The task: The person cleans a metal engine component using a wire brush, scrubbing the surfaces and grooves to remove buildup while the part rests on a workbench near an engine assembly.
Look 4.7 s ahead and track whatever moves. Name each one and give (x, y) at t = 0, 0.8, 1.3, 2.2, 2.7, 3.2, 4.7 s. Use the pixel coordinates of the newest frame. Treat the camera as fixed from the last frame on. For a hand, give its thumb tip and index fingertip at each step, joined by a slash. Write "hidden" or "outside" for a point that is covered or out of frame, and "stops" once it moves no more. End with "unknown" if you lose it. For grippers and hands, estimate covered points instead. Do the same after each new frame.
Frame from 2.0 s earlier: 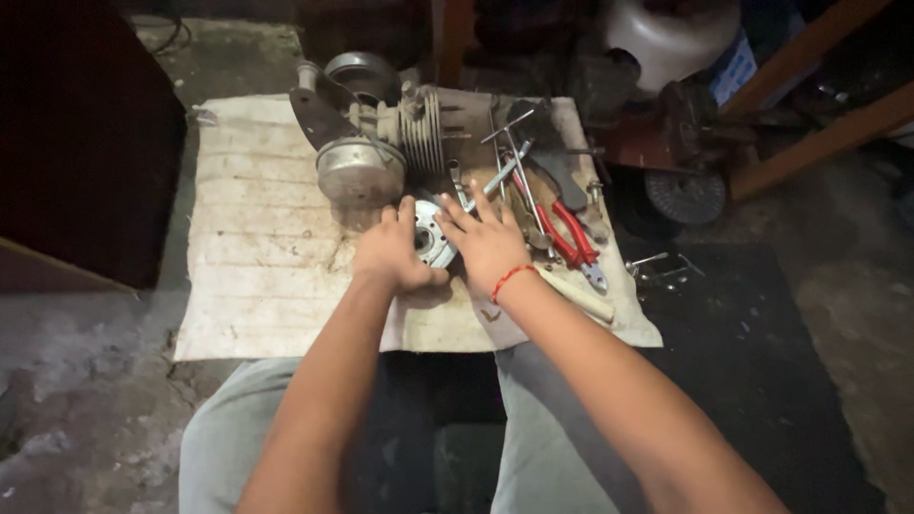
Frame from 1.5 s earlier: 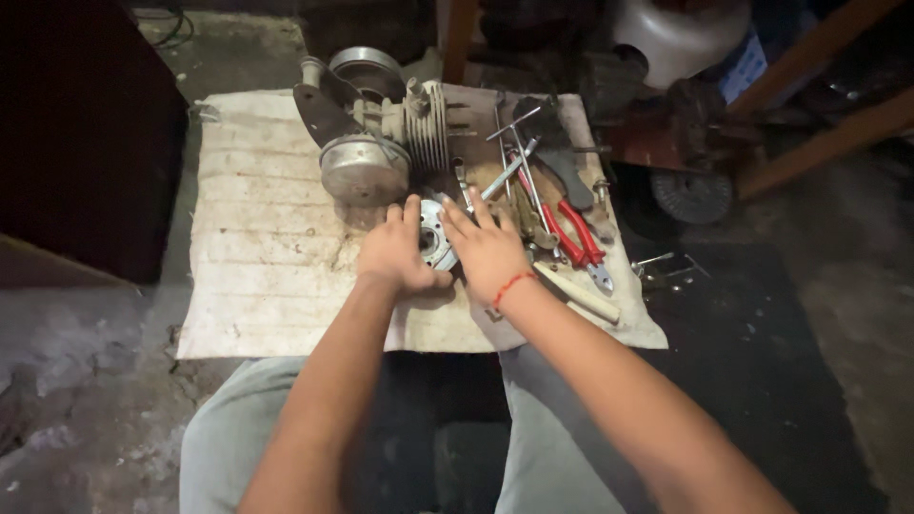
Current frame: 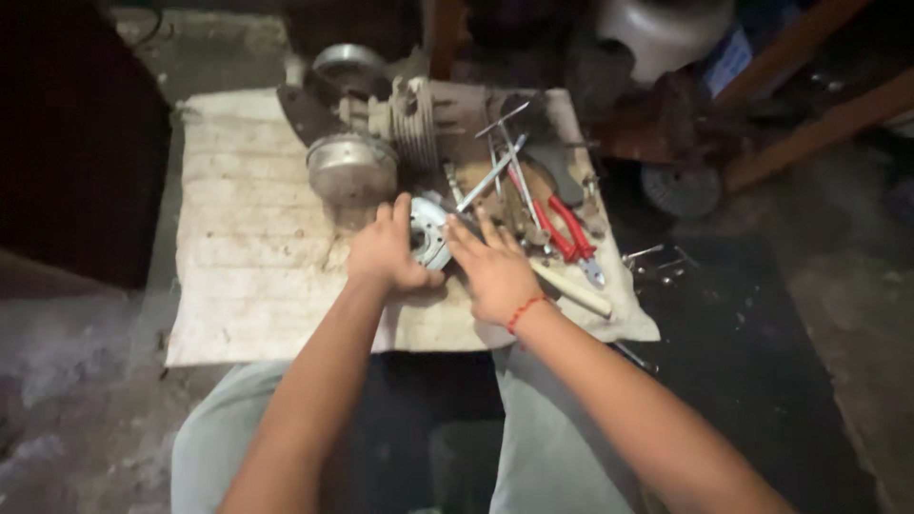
small dark abrasive scrubber: (467, 228) (473, 237) (475, 231) (475, 238) (476, 242) (480, 255) hidden
left hand: (437, 283)/(401, 195) (441, 281)/(400, 196) (442, 282)/(401, 194) (438, 279)/(402, 193) (441, 280)/(401, 191) (461, 261)/(378, 208) (430, 300)/(408, 195)
right hand: (479, 297)/(446, 229) (481, 302)/(454, 235) (485, 290)/(452, 235) (469, 260)/(437, 212) (488, 310)/(457, 246) (474, 275)/(472, 212) (457, 249)/(437, 205)

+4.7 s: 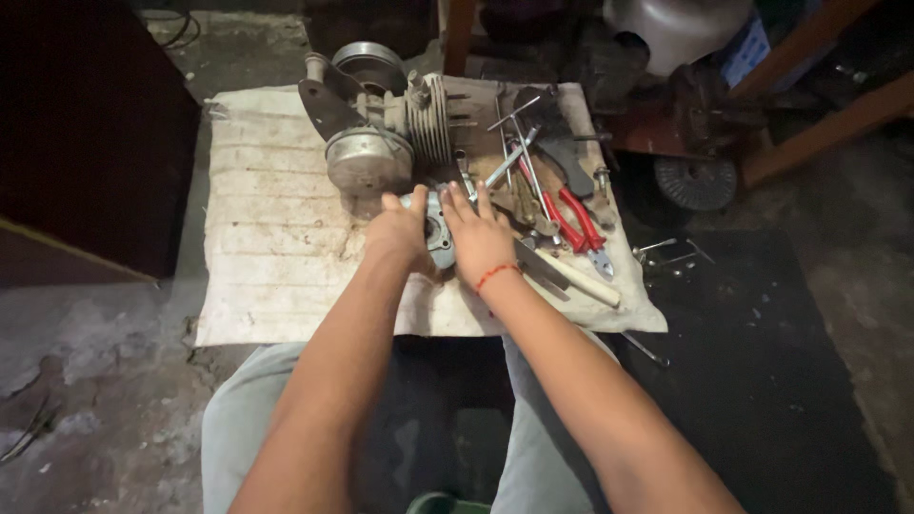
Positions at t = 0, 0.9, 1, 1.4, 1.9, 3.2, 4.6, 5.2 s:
right hand: (466, 237)/(446, 194) (480, 284)/(453, 232) (480, 288)/(455, 235) (480, 294)/(454, 247) (475, 263)/(452, 221) (480, 288)/(456, 241) (451, 238)/(470, 251) (455, 244)/(475, 257)

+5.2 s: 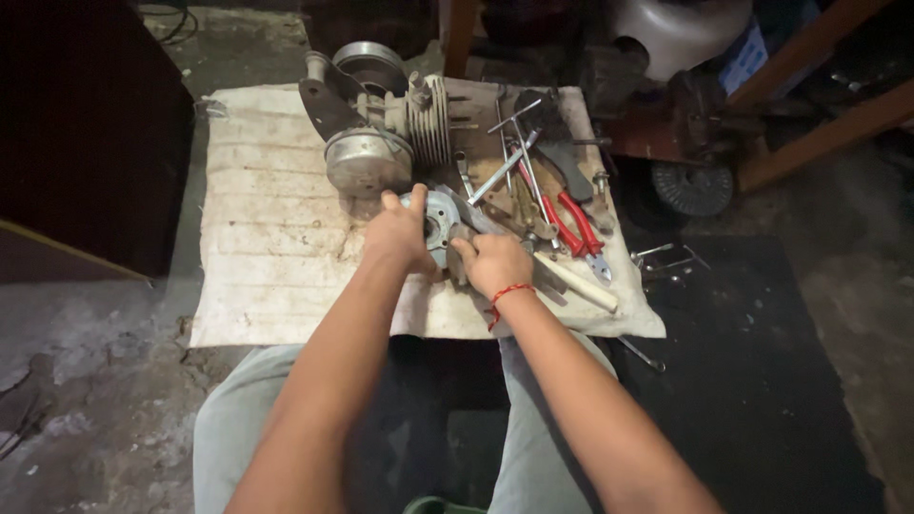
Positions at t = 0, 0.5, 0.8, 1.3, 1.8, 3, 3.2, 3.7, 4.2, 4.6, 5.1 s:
small dark abrasive scrubber: (460, 236) (459, 230) (452, 197) (471, 224) (464, 234) (465, 223) (467, 232) (467, 233) (449, 185) (464, 243) (462, 200)
right hand: (454, 246)/(474, 260) (453, 235)/(471, 250) (445, 197)/(466, 210) (461, 231)/(476, 228) (450, 232)/(466, 238) (447, 218)/(464, 225) (450, 228)/(469, 233) (449, 232)/(468, 236) (438, 186)/(457, 187) (450, 242)/(472, 246) (446, 200)/(466, 203)

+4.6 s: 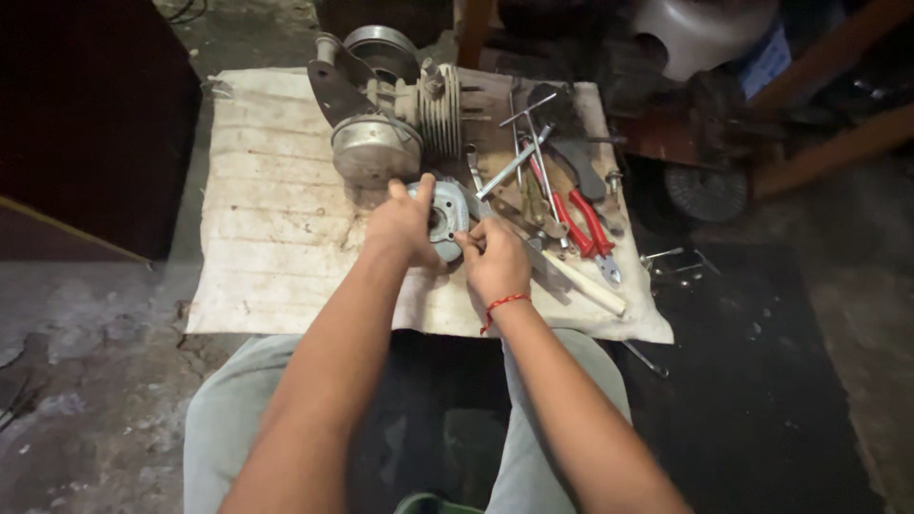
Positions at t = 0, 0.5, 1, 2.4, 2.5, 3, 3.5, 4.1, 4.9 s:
small dark abrasive scrubber: (471, 238) (471, 195) (466, 190) (465, 185) (465, 185) (489, 223) (478, 222) (478, 198) (481, 234)
left hand: (440, 273)/(423, 173) (441, 274)/(424, 171) (439, 274)/(418, 173) (440, 272)/(422, 172) (439, 271)/(423, 171) (450, 280)/(418, 171) (465, 264)/(404, 196) (450, 277)/(442, 191) (469, 266)/(434, 196)
right hand: (457, 237)/(479, 243) (455, 193)/(474, 198) (451, 192)/(471, 194) (449, 183)/(467, 189) (450, 184)/(469, 190) (479, 221)/(484, 223) (475, 223)/(481, 215) (468, 203)/(475, 194) (471, 236)/(485, 236)

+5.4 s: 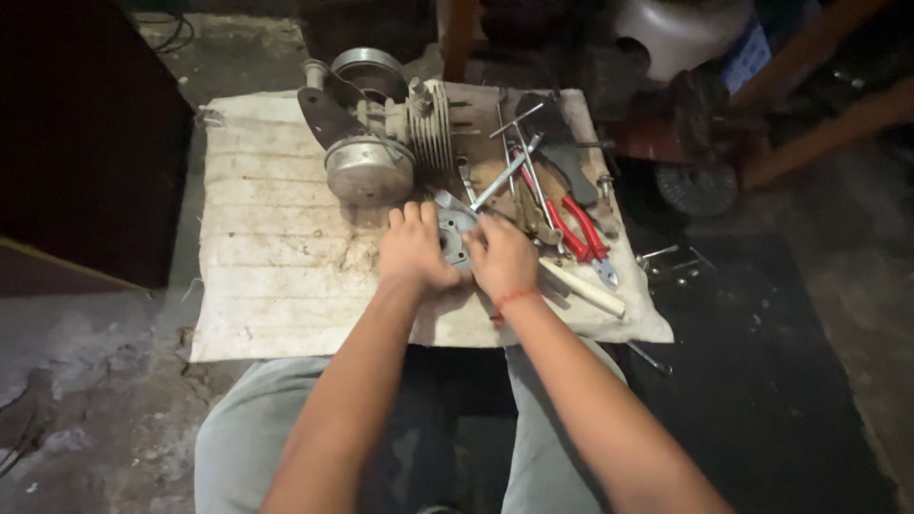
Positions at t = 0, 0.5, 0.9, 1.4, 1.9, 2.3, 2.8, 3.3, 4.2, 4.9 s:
small dark abrasive scrubber: (476, 233) (471, 217) (472, 220) (478, 235) (478, 247) (473, 228) (470, 219) (475, 232) (479, 223) (477, 214)
right hand: (465, 235)/(475, 236) (465, 215)/(474, 212) (460, 221)/(476, 220) (472, 234)/(484, 235) (473, 250)/(483, 250) (470, 233)/(468, 231) (482, 229)/(470, 210) (467, 233)/(465, 222) (487, 250)/(460, 224) (481, 234)/(458, 209)

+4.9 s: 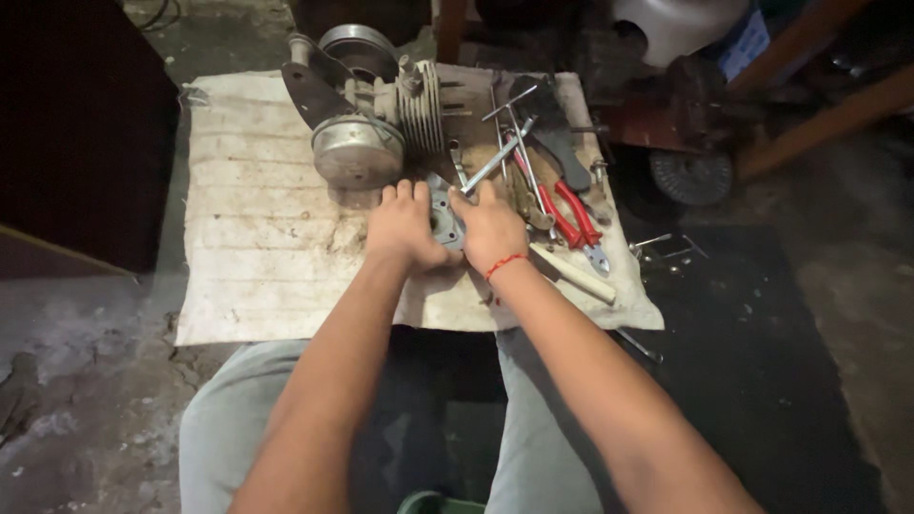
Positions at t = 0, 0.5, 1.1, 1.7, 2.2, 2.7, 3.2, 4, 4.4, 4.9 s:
small dark abrasive scrubber: (466, 197) (467, 199) (471, 210) (474, 201) (477, 213) (469, 202) hidden hidden hidden hidden
right hand: (469, 218)/(446, 192) (470, 228)/(445, 193) (471, 237)/(450, 206) (455, 198)/(467, 191) (465, 209)/(483, 207) (459, 225)/(444, 193) (450, 185)/(458, 182) (451, 185)/(457, 152) (458, 214)/(458, 180) (454, 187)/(461, 158)

